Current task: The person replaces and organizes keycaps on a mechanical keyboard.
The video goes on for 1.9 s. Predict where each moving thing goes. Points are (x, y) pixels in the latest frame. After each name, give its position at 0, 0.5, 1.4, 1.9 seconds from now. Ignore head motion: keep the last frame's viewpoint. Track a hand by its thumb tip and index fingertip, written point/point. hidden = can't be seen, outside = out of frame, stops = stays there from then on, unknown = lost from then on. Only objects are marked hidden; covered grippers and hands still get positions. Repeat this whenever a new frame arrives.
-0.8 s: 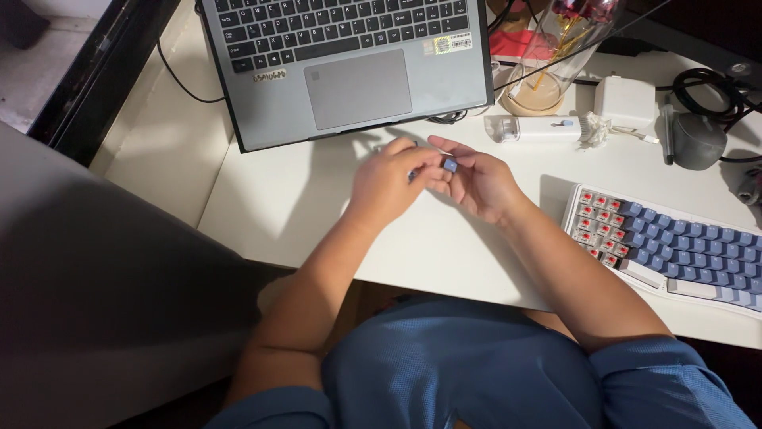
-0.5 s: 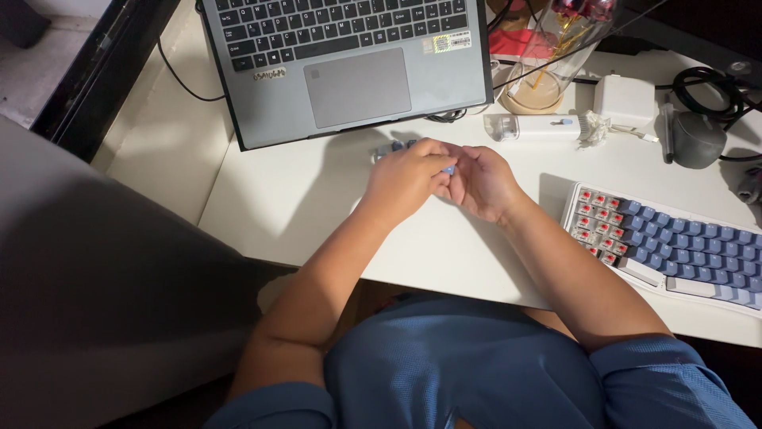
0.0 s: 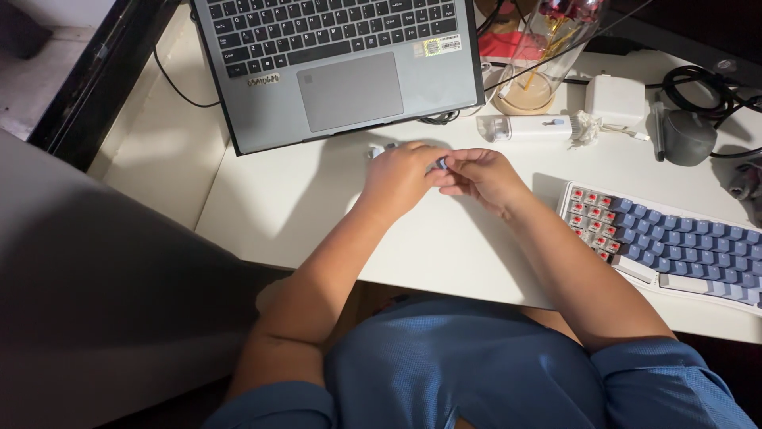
blue keycap: (442, 163) (442, 164) (419, 171) (419, 170)
small keycap puller: (431, 167) (425, 166) (390, 152) (386, 148)
left hand: (443, 175)/(445, 157) (443, 174)/(437, 159) (414, 150)/(405, 147) (406, 146)/(399, 143)
right hand: (452, 160)/(440, 162) (452, 159)/(445, 137) (446, 183)/(429, 175) (424, 177)/(424, 168)

